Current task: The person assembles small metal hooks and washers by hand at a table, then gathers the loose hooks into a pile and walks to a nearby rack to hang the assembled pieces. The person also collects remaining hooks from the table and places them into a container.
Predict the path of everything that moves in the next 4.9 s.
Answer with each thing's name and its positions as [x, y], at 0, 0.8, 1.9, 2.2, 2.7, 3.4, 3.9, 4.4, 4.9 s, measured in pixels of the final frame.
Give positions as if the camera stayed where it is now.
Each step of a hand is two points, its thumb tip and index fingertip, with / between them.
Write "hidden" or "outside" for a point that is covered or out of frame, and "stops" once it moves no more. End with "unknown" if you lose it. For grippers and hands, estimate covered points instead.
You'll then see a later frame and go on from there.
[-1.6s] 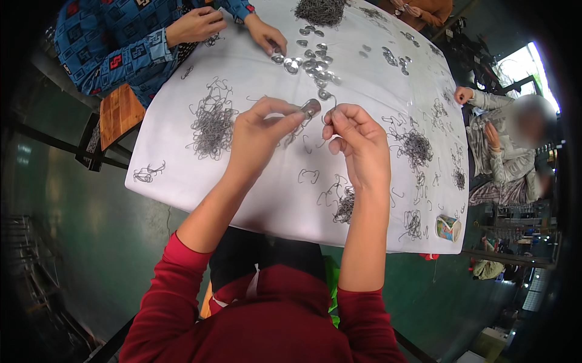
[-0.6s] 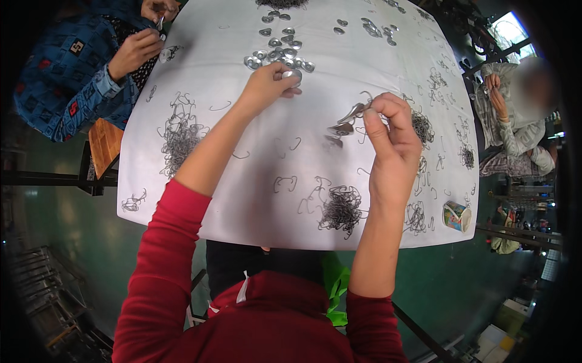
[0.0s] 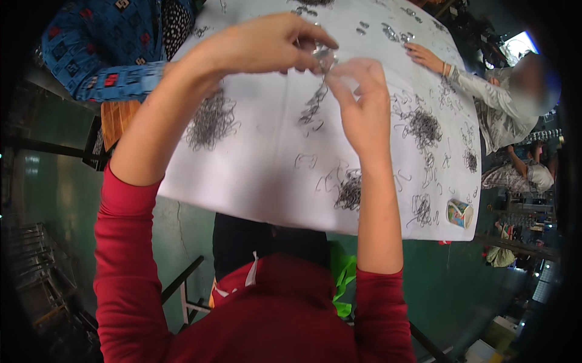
chain of linked metal washers and hooks: [316, 96] [172, 87] [222, 125] [229, 126] [228, 131] [240, 129] [230, 142] [235, 136] [302, 145]
small wire hook: hidden hidden [379, 159] [379, 159] [379, 159] [379, 159] [379, 159] [381, 159] [390, 140]
left hand: [320, 67]/[339, 48] [128, 68]/[136, 44] [172, 97]/[187, 65] [181, 95]/[194, 66] [182, 106]/[196, 79] [197, 109]/[208, 82] [181, 119]/[194, 94] [191, 121]/[206, 94] [279, 124]/[280, 73]
right hand: [331, 80]/[333, 75] [300, 166]/[315, 145] [302, 127]/[304, 123] [337, 134]/[340, 132] [410, 202]/[430, 198] [421, 153]/[435, 159] [410, 168]/[413, 164] [387, 164]/[391, 162] [386, 145]/[386, 140]

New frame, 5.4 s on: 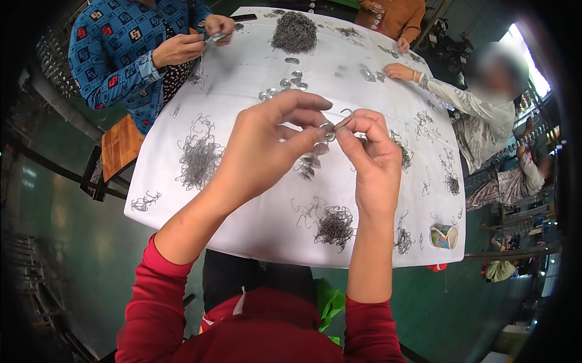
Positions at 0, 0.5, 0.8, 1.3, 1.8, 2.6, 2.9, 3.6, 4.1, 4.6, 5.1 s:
chain of linked metal washers and hooks: [316, 152] [367, 138] [372, 138] [319, 131] [310, 127] [310, 108] [288, 106] [323, 122] [423, 157] [449, 277] [343, 295]
shiny metal washer: hidden hidden hidden [320, 76] [332, 83] hidden hidden hidden hidden hidden hidden
shiny metal washer: hidden hidden hidden hidden hidden hidden hidden hidden hidden [308, 117] [382, 220]
small wire hook: [345, 116] [399, 106] [403, 104] [346, 97] hidden hidden hidden hidden hidden hidden hidden
small wire hook: hidden hidden hidden hidden hidden hidden [375, 178] [362, 75] hidden hidden hidden
left hand: [320, 132]/[325, 104] [298, 107]/[294, 101] [296, 111]/[292, 106] [309, 79]/[311, 77] [320, 92]/[320, 86] [291, 67]/[295, 55] [280, 72]/[280, 60] [333, 90]/[329, 80] [308, 94]/[308, 91] [314, 122]/[311, 119] [361, 227]/[355, 211]
right hand: [337, 134]/[342, 131] [389, 131]/[395, 125] [391, 130]/[397, 124] [343, 115]/[346, 111] [332, 106]/[334, 103] [385, 156]/[385, 153] [379, 179]/[380, 175] [371, 71]/[368, 74] [508, 153]/[506, 129] unknown

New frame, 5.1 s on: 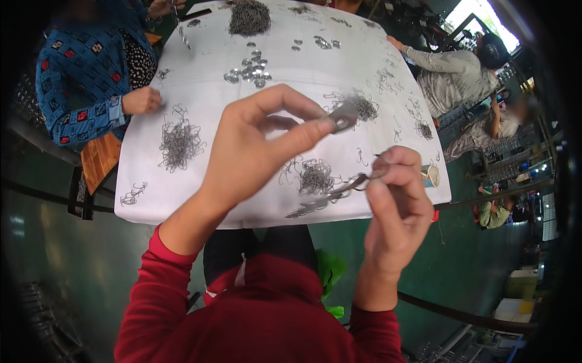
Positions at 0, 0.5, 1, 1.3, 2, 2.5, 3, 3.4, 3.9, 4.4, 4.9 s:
chain of linked metal washers and hooks: [329, 197] [298, 146] [272, 48] [208, 58] [247, 43] [276, 90] [446, 185] [436, 255] [340, 249] [323, 232] [313, 234]
shiny metal washer: [342, 119] [338, 83] hidden hidden hidden hidden hidden hidden hidden hidden hidden
shiny metal washer: hidden hidden hidden hidden hidden hidden hidden hidden [321, 199] [329, 231] hidden
small wire hook: hidden hidden hidden [320, 105] [308, 106] [337, 22] hidden hidden hidden hidden hidden
left hand: [325, 126]/[318, 119] [323, 100]/[317, 88] [232, 35]/[242, 26] [139, 37]/[161, 14] [226, 20]/[230, 11] [303, 54]/[301, 50] [273, 82]/[272, 79] [271, 79]/[268, 76] [312, 200]/[314, 197] [317, 238]/[323, 231] [309, 239]/[312, 232]
right hand: [366, 188]/[375, 181] [327, 120]/[338, 113] [317, 119]/[319, 111] [320, 106]/[318, 105] [305, 99]/[305, 100] [337, 35]/[336, 38] [545, 196]/[540, 156] [505, 281]/[507, 261] [352, 262]/[358, 260] [323, 243]/[327, 242] [327, 162]/[327, 159]

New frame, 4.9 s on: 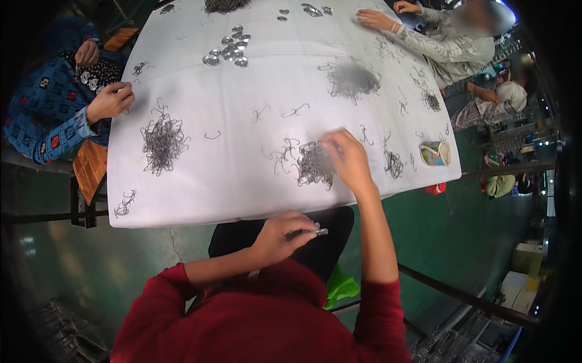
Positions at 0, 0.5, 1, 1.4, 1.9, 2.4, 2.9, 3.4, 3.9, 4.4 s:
chain of linked metal washers and hooks: [316, 231] [299, 230] [298, 233] [296, 234] [294, 227] [296, 229] [302, 232] [288, 225] [286, 229] [296, 235]
shiny metal washer: hidden hidden hidden hidden hidden hidden hidden [240, 49] [275, 144] [300, 229]
small wire hook: hidden [297, 136] [309, 235] [306, 232] [315, 231] [310, 235] [315, 232] hidden hidden hidden
left hand: [312, 237]/[315, 229] [293, 236]/[294, 228] [291, 239]/[292, 231] [291, 241]/[292, 234] [289, 237]/[291, 230] [290, 237]/[292, 231] [288, 229]/[291, 221] [249, 63]/[242, 60] [262, 145]/[264, 141] [288, 235]/[290, 227]
right hand: [327, 147]/[327, 143] [298, 139]/[298, 136] [313, 237]/[313, 235] [312, 234]/[311, 233] [319, 230]/[320, 227] [319, 232]/[318, 230] [312, 237]/[315, 235] [301, 239]/[303, 239] [295, 240]/[298, 237] [300, 242]/[304, 239]

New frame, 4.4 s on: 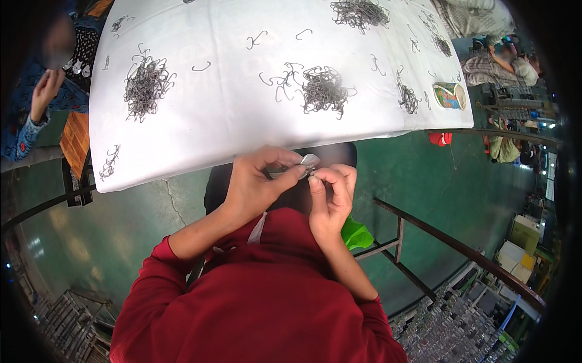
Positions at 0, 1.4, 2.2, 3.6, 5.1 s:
chain of linked metal washers and hooks: [306, 170] [303, 167] [295, 168] [295, 171] [295, 152]
small wire hook: hidden [281, 60] [319, 176] hidden hidden
left hand: [296, 170]/[298, 161] [298, 174]/[298, 166] [274, 120]/[275, 110] [257, 86]/[262, 74] [288, 158]/[278, 158]
right hand: [311, 178]/[315, 174] [283, 63]/[284, 58] [318, 178]/[322, 177] [312, 175]/[313, 174] [314, 93]/[315, 88]

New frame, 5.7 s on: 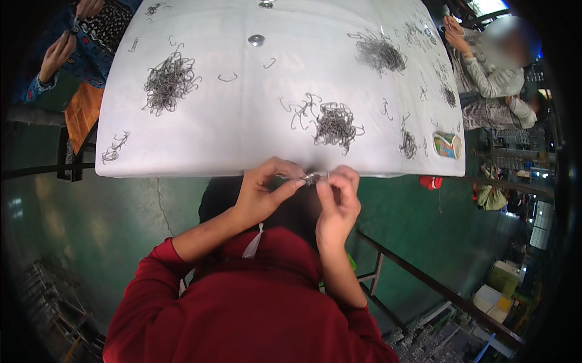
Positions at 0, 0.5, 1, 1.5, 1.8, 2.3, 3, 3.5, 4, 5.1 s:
shiny metal washer: [256, 40] [267, 41] [323, 159] hidden hidden hidden hidden hidden hidden hidden
shiny metal washer: hidden hidden hidden [266, 4] [266, 4] [266, 4] [266, 4] [266, 4] [267, 6] [320, 170]
small wire hook: hidden hidden hidden hidden hidden [335, 61] [322, 178] [326, 173] hidden hidden
left hand: [294, 177]/[294, 171] [267, 44]/[265, 35] [317, 161]/[322, 150] [314, 183]/[323, 172] [310, 185]/[319, 173] [304, 188]/[313, 175] [301, 185]/[302, 161] [303, 186]/[312, 163] [270, 12]/[263, 8] [304, 182]/[308, 172]
right hand: [316, 184]/[322, 181] [316, 191]/[323, 188] [315, 183]/[320, 180] [356, 139]/[358, 132] [364, 71]/[360, 58] [342, 63]/[342, 61] [329, 173]/[328, 171] [324, 182]/[326, 181] [314, 193]/[319, 191] [315, 187]/[320, 185]

